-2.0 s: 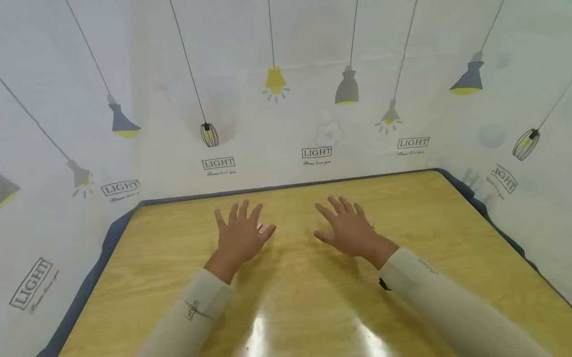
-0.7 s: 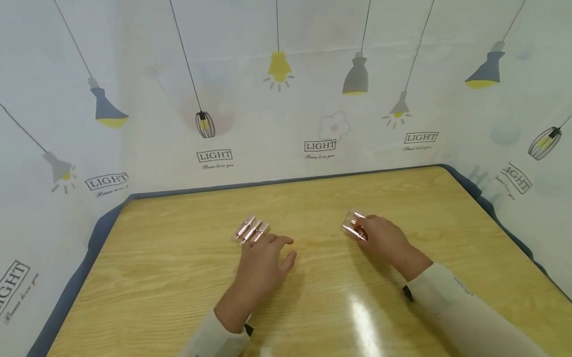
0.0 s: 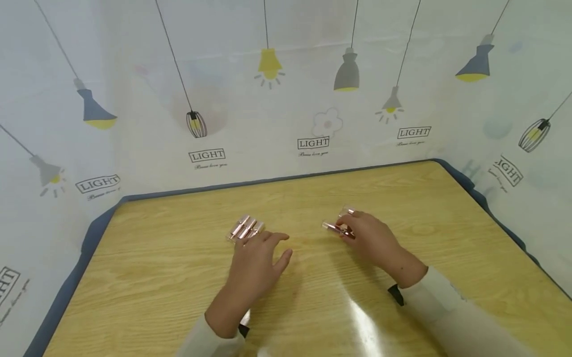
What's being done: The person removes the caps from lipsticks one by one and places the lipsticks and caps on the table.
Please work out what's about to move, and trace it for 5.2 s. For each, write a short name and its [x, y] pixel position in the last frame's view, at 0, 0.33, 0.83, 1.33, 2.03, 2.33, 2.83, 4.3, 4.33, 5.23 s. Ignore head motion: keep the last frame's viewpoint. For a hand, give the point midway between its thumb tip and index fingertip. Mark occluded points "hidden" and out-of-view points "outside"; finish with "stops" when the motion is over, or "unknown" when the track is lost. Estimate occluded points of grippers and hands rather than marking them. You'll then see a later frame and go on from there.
rose-gold lipstick: [342, 232] [323, 243] [319, 255] [318, 257] [318, 257] [319, 256] [319, 256] [314, 242] stops
clear pink lipstick cap: [330, 227] [310, 237] [302, 252] [300, 254] [300, 255] [300, 255] [295, 255] [290, 250] stops
left hand: [291, 242] [295, 240] [308, 251] [305, 253] [304, 253] [303, 254] [301, 254] [289, 250] stops
right hand: [337, 232] [321, 241] [314, 252] [315, 256] [316, 255] [317, 255] [318, 254] [318, 243] [318, 243] [313, 240]

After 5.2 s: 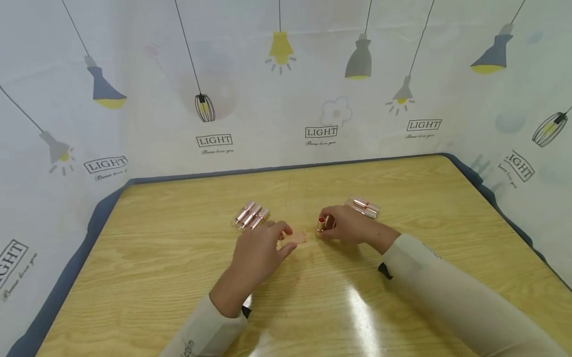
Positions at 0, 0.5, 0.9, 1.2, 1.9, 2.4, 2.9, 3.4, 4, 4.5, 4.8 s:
clear pink lipstick cap: [297, 238] [296, 238] [300, 236] [298, 231] [299, 227] stops
left hand: [295, 239] [294, 239] [299, 238] [297, 233] [303, 229] [305, 230] [291, 226] [264, 218] [264, 221] stops

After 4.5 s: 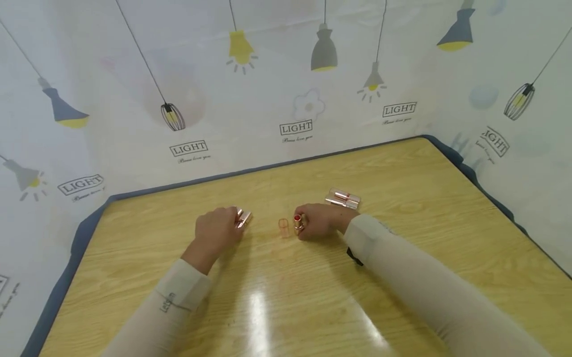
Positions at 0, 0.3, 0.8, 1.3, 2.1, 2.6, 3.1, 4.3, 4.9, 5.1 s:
rose-gold lipstick: [246, 219] [250, 221] [252, 230] [253, 235] [283, 243] [295, 249] [302, 257] [313, 245] [310, 244] [307, 242]
clear pink lipstick cap: hidden hidden hidden [242, 243] [271, 251] [281, 255] [288, 262] [271, 265] stops
left hand: [242, 226] [244, 227] [248, 236] [248, 243] [272, 250] [282, 255] [288, 261] [271, 263] stops
right hand: [300, 229] [300, 229] [300, 229] [300, 230] [305, 223] [301, 247] [303, 257] [315, 246] [309, 245] [307, 244]

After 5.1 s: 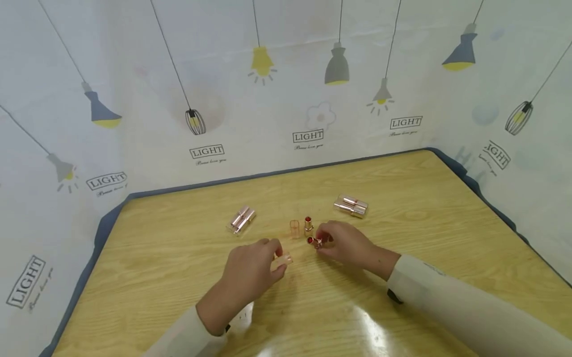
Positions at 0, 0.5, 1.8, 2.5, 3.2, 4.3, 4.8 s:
rose-gold lipstick: [316, 243] [313, 239] [314, 235] [315, 236] [313, 237] [308, 234] [308, 234]
clear pink lipstick cap: [283, 261] [283, 262] [291, 256] [295, 243] [293, 240] stops
left hand: [283, 260] [283, 260] [290, 255] [297, 243] [295, 240] [299, 237] [297, 235]
right hand: [317, 244] [313, 244] [311, 241] [316, 241] [316, 244] [342, 209] [348, 209]

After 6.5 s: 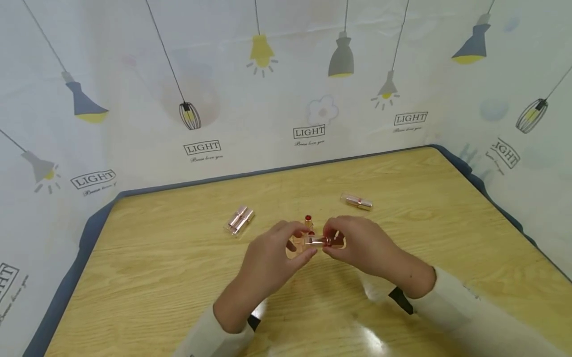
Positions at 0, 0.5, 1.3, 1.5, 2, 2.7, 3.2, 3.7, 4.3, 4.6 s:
rose-gold lipstick: [325, 241] [322, 243] [321, 245] [324, 245] [323, 241] [317, 247] [318, 252] stops
clear pink lipstick cap: [311, 241] [307, 244] [306, 247] [306, 246] [296, 244] [292, 234] stops
left hand: [312, 237] [310, 241] [308, 246] [307, 245] [302, 239] [293, 233] stops
right hand: [324, 244] [315, 245] [320, 247] [323, 247] [325, 244] [315, 250] [317, 256] stops

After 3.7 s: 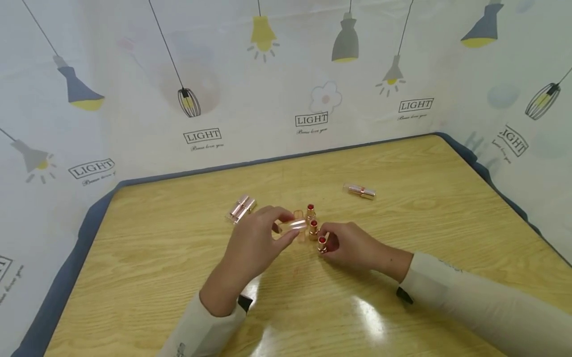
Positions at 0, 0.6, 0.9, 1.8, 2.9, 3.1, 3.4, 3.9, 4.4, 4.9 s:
clear pink lipstick cap: [295, 226] [295, 225] [295, 225] [297, 228] [302, 243] stops
left hand: [296, 225] [296, 225] [296, 225] [301, 227] [305, 245] stops

